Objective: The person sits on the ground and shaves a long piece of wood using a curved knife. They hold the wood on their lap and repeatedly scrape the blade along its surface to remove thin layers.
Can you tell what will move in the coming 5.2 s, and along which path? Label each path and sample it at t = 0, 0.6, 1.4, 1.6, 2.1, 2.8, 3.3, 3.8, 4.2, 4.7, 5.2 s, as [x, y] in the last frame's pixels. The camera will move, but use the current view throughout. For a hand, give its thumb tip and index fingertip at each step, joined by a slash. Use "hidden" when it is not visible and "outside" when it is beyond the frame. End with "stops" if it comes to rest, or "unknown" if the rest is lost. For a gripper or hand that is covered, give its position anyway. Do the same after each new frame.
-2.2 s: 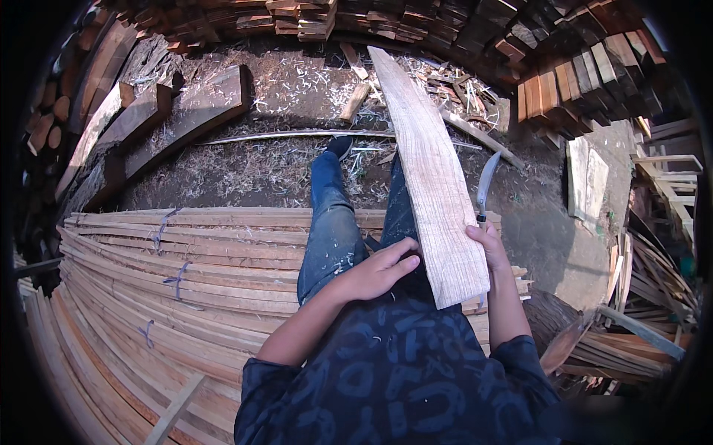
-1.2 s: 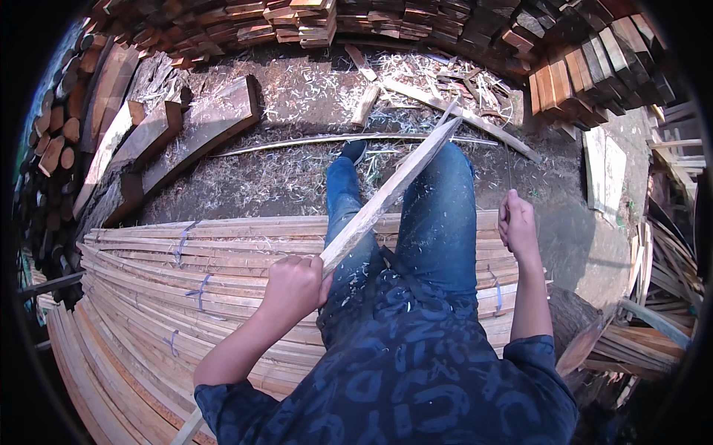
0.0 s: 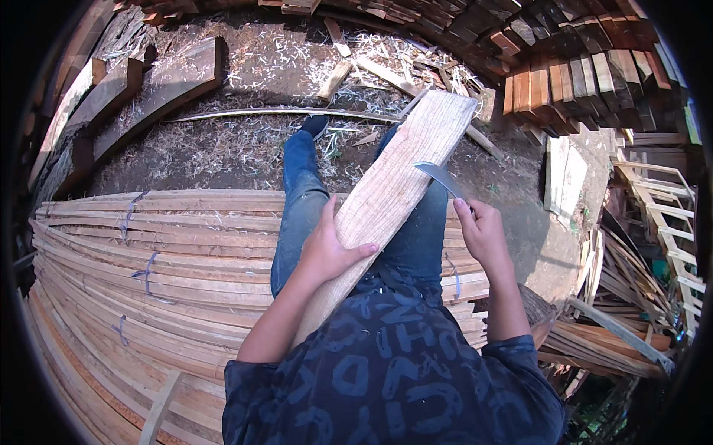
tapered wooden plank: [377, 205] [382, 205] [381, 207] [382, 210] [382, 209] [387, 215] [386, 210] [402, 229] [401, 228] [398, 225] [393, 223]
curved knife: [449, 184] [470, 179] [461, 178] [529, 133] [466, 172] [558, 119] [482, 156] [550, 142] [573, 151] [583, 151] [555, 135]
left hand: [372, 244]/[337, 206] [370, 243]/[346, 207] [376, 243]/[345, 206] [377, 244]/[350, 208] [376, 243]/[352, 208] [378, 253]/[356, 215] [377, 249]/[353, 210] [388, 268]/[364, 226] [384, 267]/[363, 223] [377, 268]/[358, 226] [372, 266]/[355, 231]
right hand: [456, 200]/[464, 218] [472, 193]/[490, 204] [464, 187]/[487, 199] [532, 147]/[540, 177] [468, 184]/[492, 194] [560, 134]/[567, 167] [484, 167]/[506, 175] [553, 159]/[564, 192] [572, 164]/[577, 198] [585, 164]/[583, 197] [558, 151]/[565, 186]

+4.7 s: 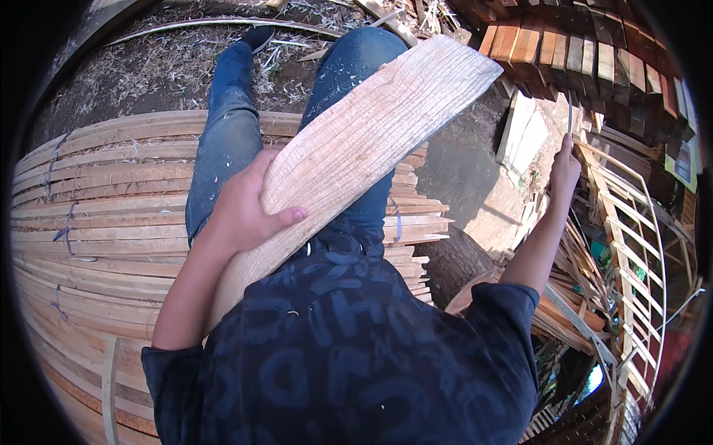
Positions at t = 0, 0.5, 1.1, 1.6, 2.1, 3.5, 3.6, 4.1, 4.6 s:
tapered wooden plank: [340, 156] [332, 152] [333, 165] [331, 172] [325, 172] [329, 169] [332, 169] [328, 152] [319, 139]
curved knife: [569, 120] [545, 93] [439, 149] [427, 180] [568, 164] [571, 174] [523, 161] [558, 130] [394, 104]
left hand: [308, 211]/[287, 154] [301, 208]/[282, 159] [309, 203]/[278, 163] [312, 206]/[276, 165] [312, 205]/[279, 164] [308, 205]/[283, 168] [307, 205]/[288, 170] [281, 183]/[295, 170] [266, 172]/[297, 178]
right hand: [568, 134]/[556, 165] [545, 110]/[542, 148] [444, 169]/[465, 187] [425, 195]/[449, 201] [563, 178]/[549, 195] [566, 189]/[547, 213] [519, 180]/[510, 211] [545, 146]/[526, 174] [401, 123]/[438, 135]

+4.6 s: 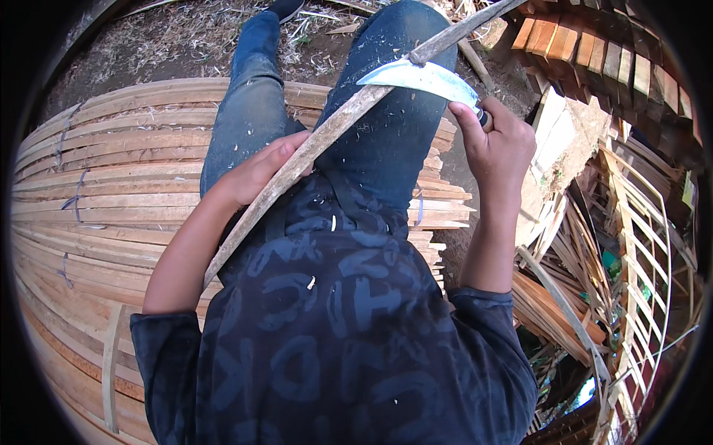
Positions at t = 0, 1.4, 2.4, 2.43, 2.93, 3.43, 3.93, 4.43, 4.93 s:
tapered wooden plank: [351, 111] [300, 137] [313, 121] [311, 120] [335, 104] [334, 108] [336, 103] [338, 104] [339, 109]
curved knife: [437, 83] [341, 99] [463, 23] [447, 27] outside [371, 50] [426, 4] outside [557, 45]
left hand: [291, 141]/[324, 150] [302, 107]/[325, 148] [301, 111]/[330, 148] [300, 110]/[329, 148] [316, 117]/[328, 153] [317, 117]/[329, 152] [313, 113]/[330, 153] [306, 107]/[329, 151] [312, 107]/[334, 154]
right hand: [443, 104]/[479, 123] [349, 123]/[403, 132] [463, 52]/[477, 81] [442, 63]/[462, 88] [479, 27]/[494, 67] [393, 58]/[445, 74] [417, 37]/[459, 53] [552, 18]/[552, 61] [557, 63]/[547, 96]

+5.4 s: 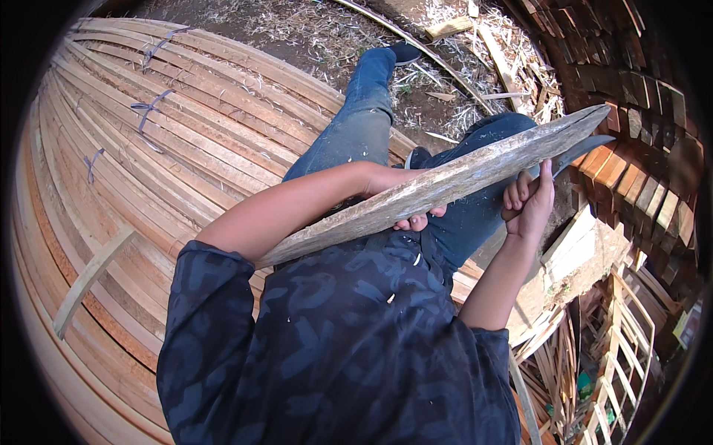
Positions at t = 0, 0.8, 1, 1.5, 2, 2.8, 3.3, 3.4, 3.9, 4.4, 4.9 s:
tapered wooden plank: [446, 184] [459, 180] [461, 178] [501, 187] [510, 188] [517, 190] [509, 168] [508, 167] [501, 148] [517, 157] [523, 183]
curved knife: [566, 158] [574, 207] [578, 205] [510, 199] [554, 196] [537, 192] [500, 166] [564, 175] [567, 192] [531, 175] [513, 217]
left hand: [449, 194]/[431, 215] [364, 191]/[371, 187] [358, 189]/[358, 184] [408, 222]/[395, 213] [412, 229]/[399, 219] [380, 223]/[365, 211] [351, 197]/[336, 185] [348, 196]/[336, 182] [345, 196]/[351, 182] [382, 208]/[415, 182] [386, 221]/[437, 191]
right hand: [546, 158]/[531, 159] [567, 193]/[552, 205] [575, 195]/[560, 201] [516, 213]/[507, 229] [550, 209]/[550, 227] [555, 209]/[550, 235] [505, 187]/[513, 211] [552, 200]/[543, 223] [559, 203]/[530, 211] [532, 188]/[512, 192] [506, 228]/[502, 230]

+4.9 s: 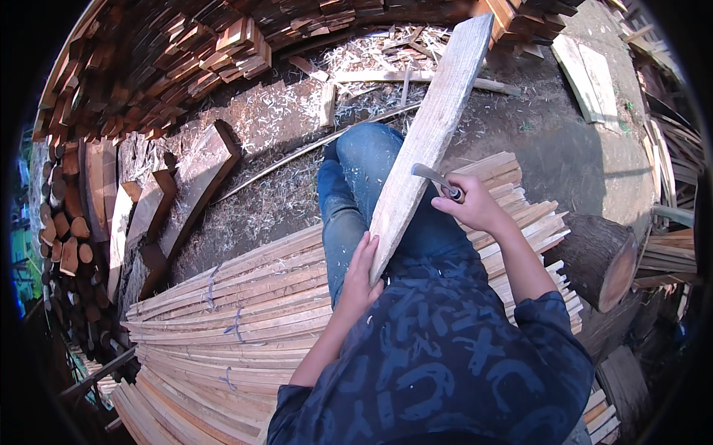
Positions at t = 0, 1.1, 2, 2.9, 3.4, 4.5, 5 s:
tapered wooden plank: [423, 150] [405, 195] [409, 183] [411, 178] [412, 184] [409, 190] [405, 192]
curved knife: [439, 181] [442, 232] [483, 161] [490, 131] [464, 181] [488, 158] [454, 206]
left hand: [377, 280]/[375, 237] [359, 257]/[334, 216] [366, 262]/[352, 237] [368, 264]/[354, 237] [367, 264]/[352, 238] stops
right hand: [439, 196]/[449, 196] [450, 280]/[439, 267] [511, 205]/[508, 191] [503, 187]/[497, 179] [489, 210]/[481, 208] [490, 203]/[485, 214] [471, 230]/[472, 242]

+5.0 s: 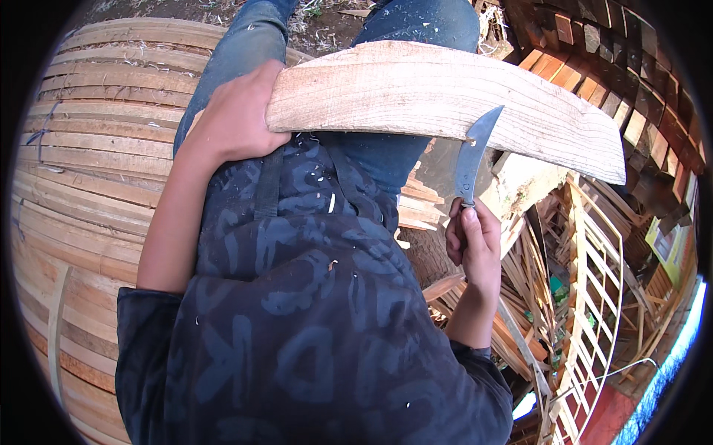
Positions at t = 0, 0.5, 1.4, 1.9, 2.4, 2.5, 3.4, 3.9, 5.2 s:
tapered wooden plank: [423, 91] [430, 76] [419, 73] stops
curved knife: [469, 165] [520, 149] [463, 139] [409, 153] [546, 152] [391, 162] [439, 130] [506, 124] [483, 122]
right hand: [467, 203]/[449, 209] [509, 192]/[483, 185] [472, 173]/[434, 193] [442, 187]/[422, 204] [505, 179]/[479, 186] [436, 184]/[424, 201] [467, 172]/[447, 189] [487, 163]/[461, 182] [506, 168]/[478, 178]

